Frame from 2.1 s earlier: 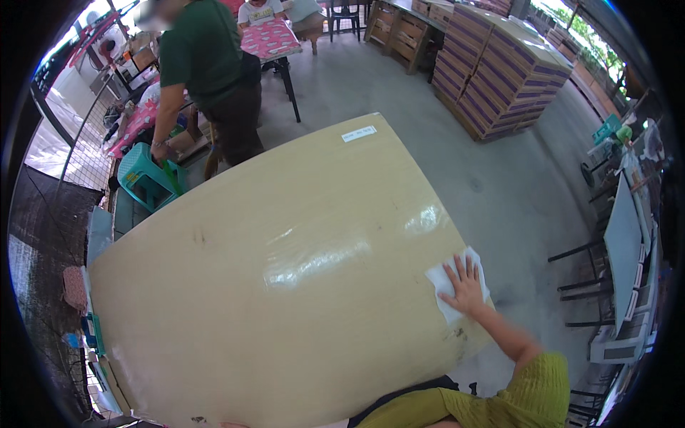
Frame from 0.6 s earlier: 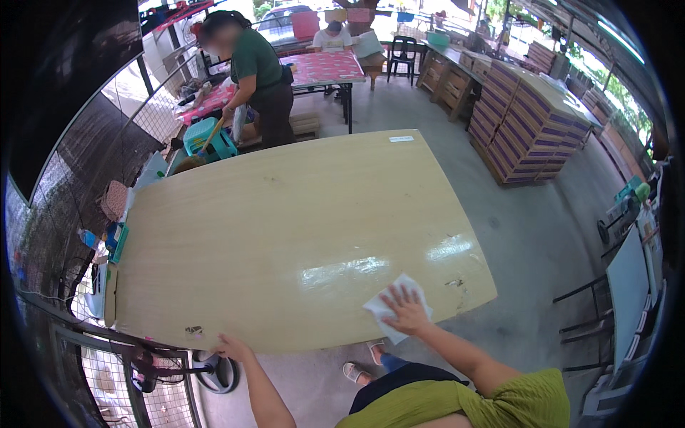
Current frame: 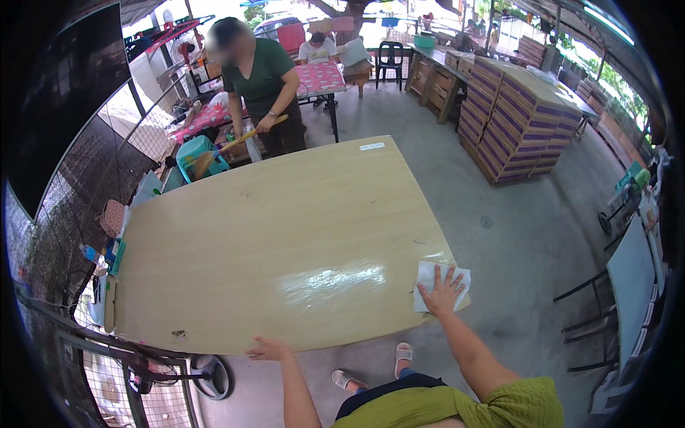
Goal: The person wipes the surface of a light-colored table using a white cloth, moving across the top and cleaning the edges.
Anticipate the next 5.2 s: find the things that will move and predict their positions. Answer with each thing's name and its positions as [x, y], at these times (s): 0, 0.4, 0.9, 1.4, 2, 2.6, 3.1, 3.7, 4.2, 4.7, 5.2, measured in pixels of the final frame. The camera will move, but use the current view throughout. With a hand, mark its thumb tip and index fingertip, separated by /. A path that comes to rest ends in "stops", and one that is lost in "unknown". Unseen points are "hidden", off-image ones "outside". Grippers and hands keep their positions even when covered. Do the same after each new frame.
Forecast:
white cloth: [441, 288] [445, 254] [442, 280] [428, 286] [414, 292] [414, 296] [408, 295] [417, 302] [439, 287] [453, 299] [431, 309]
right hand: [421, 286]/[441, 266] [437, 248]/[454, 236] [427, 281]/[438, 257] [410, 290]/[420, 266] [396, 298]/[406, 272] [390, 303]/[401, 277] [385, 299]/[394, 274] [397, 303]/[408, 276] [414, 291]/[428, 266] [434, 301]/[444, 277] [418, 331]/[409, 305]

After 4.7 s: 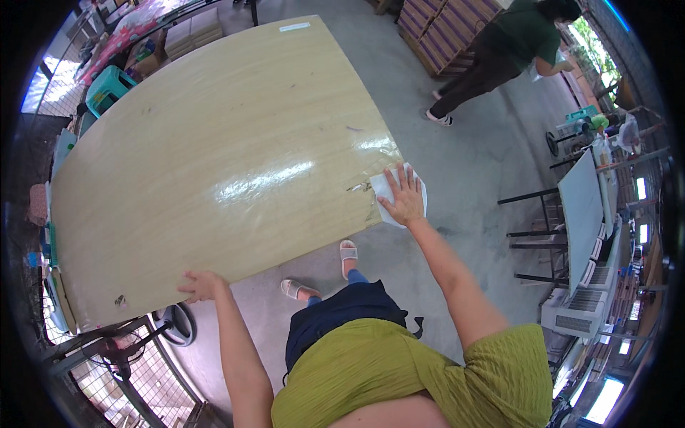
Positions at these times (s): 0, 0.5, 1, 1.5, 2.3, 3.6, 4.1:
white cloth: [398, 196] [374, 209] [455, 225] [471, 211] [457, 219] [458, 246] [460, 213]
left hand: [183, 272]/[177, 290] [180, 269]/[176, 288] [374, 214]/[373, 191] [378, 206]/[376, 195] [380, 206]/[377, 198] [370, 185]/[370, 182] [332, 179]/[322, 170]
right hand: [376, 199]/[385, 170] [361, 235]/[347, 205] [473, 220]/[464, 211] [490, 209]/[480, 200] [480, 217]/[469, 205] [481, 250]/[474, 236] [484, 212]/[471, 198]

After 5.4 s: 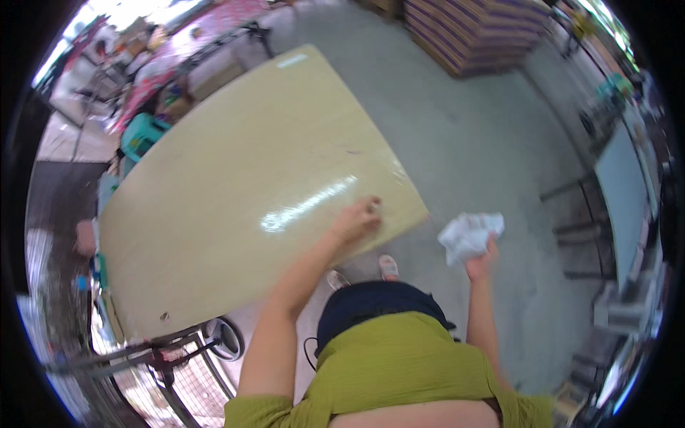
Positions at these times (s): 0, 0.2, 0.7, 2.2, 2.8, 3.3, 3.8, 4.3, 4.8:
white cloth: [470, 236] [465, 240] [475, 239] [372, 220] [316, 129] [309, 195] [306, 136] [331, 178] [303, 184]
left hand: [375, 225]/[376, 224] [381, 225]/[380, 221] [365, 240]/[366, 235] [295, 315]/[290, 312] [196, 312]/[204, 322] [201, 310]/[211, 320] [195, 315]/[208, 314] [193, 320]/[204, 315] [188, 316]/[201, 312]
right hand: [494, 232]/[482, 220] [491, 233]/[476, 223] [499, 235]/[486, 223] [370, 247]/[350, 236] [301, 138]/[298, 120] [299, 212]/[290, 191] [293, 119]/[297, 98] [311, 187]/[309, 156] [284, 196]/[279, 170]

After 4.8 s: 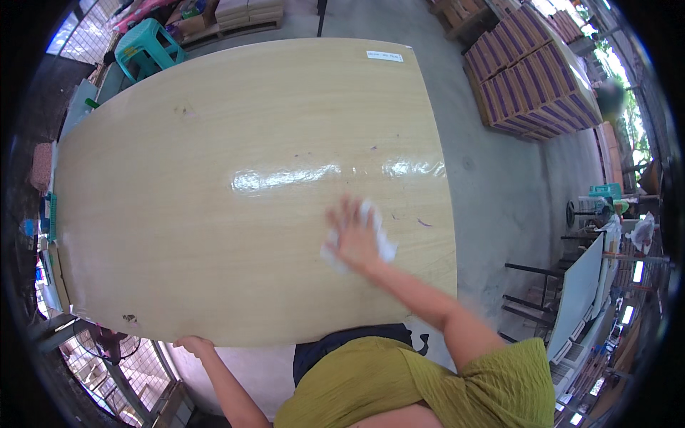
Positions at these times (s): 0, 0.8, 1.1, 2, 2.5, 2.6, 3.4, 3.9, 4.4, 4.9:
white cloth: [360, 239] [354, 266] [398, 187] [418, 161] [407, 261] [415, 254] [443, 255] [428, 184] [429, 173] [447, 277]
right hand: [330, 240]/[334, 206] [324, 274]/[322, 241] [378, 169]/[394, 138] [400, 144]/[421, 119] [381, 263]/[392, 229] [391, 249]/[403, 215] [432, 247]/[449, 221] [419, 170]/[436, 146] [420, 161]/[438, 139] [430, 261]/[450, 238]

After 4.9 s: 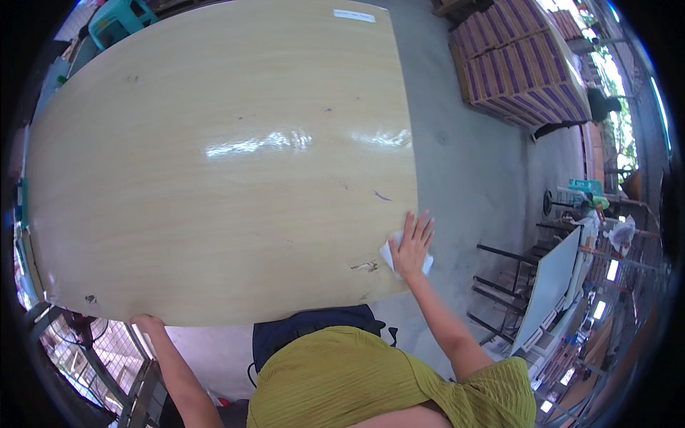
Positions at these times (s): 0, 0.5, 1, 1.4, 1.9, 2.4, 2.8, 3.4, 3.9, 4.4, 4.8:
white cloth: [407, 256] [394, 115] [229, 220] [189, 289] [391, 197] [277, 287] [247, 292] [267, 291] [271, 275] [376, 195] [324, 233]
left hand: [127, 313]/[134, 299] [128, 321]/[137, 307] [131, 320]/[140, 303] [132, 319]/[145, 303] [126, 322]/[138, 307] [130, 321]/[141, 304] [131, 304]/[140, 302] [135, 315]/[143, 299] [148, 292]/[144, 309] [149, 289]/[144, 307] [147, 291]/[145, 301]
right hand: [388, 237]/[412, 212] [372, 95]/[394, 75] [197, 225]/[191, 186] [170, 308]/[149, 279] [367, 182]/[380, 151] [244, 299]/[234, 268] [227, 304]/[211, 274] [241, 286]/[244, 256] [248, 257]/[264, 225] [376, 162]/[410, 151] [293, 211]/[313, 180]

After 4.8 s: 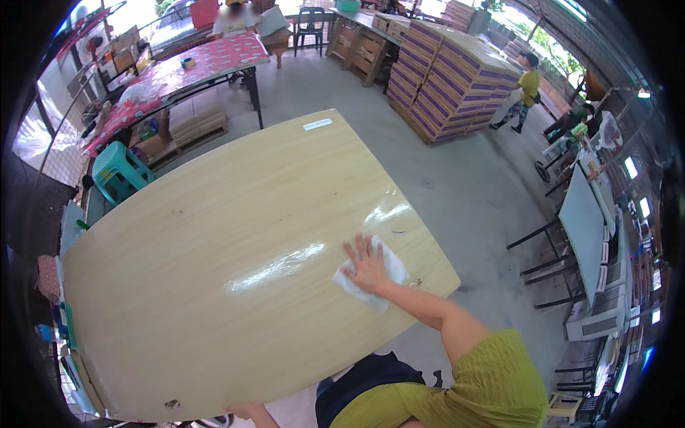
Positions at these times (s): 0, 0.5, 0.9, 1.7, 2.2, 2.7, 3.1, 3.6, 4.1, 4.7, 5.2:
white cloth: [370, 273] [206, 338] [295, 373] [429, 290] [319, 354] [214, 399] [283, 369] [434, 285] [335, 257] [201, 376] [368, 311]
left hand: [236, 380]/[234, 394] [230, 396]/[236, 401] [229, 389]/[229, 397] [237, 381]/[223, 394] [231, 387]/[229, 398] [240, 422]/[244, 401] [232, 418]/[240, 409] [217, 409]/[226, 418] [218, 406]/[221, 412] [226, 410]/[226, 405] [221, 397]/[218, 402]
right hand: [342, 268]/[346, 241] [186, 349]/[171, 327] [272, 386]/[252, 366] [415, 285]/[412, 260] [307, 374]/[286, 355] [207, 412]/[182, 396] [281, 386]/[256, 369] [427, 267]/[440, 247] [314, 247]/[321, 223] [196, 393]/[175, 376] [349, 318]/[348, 289]

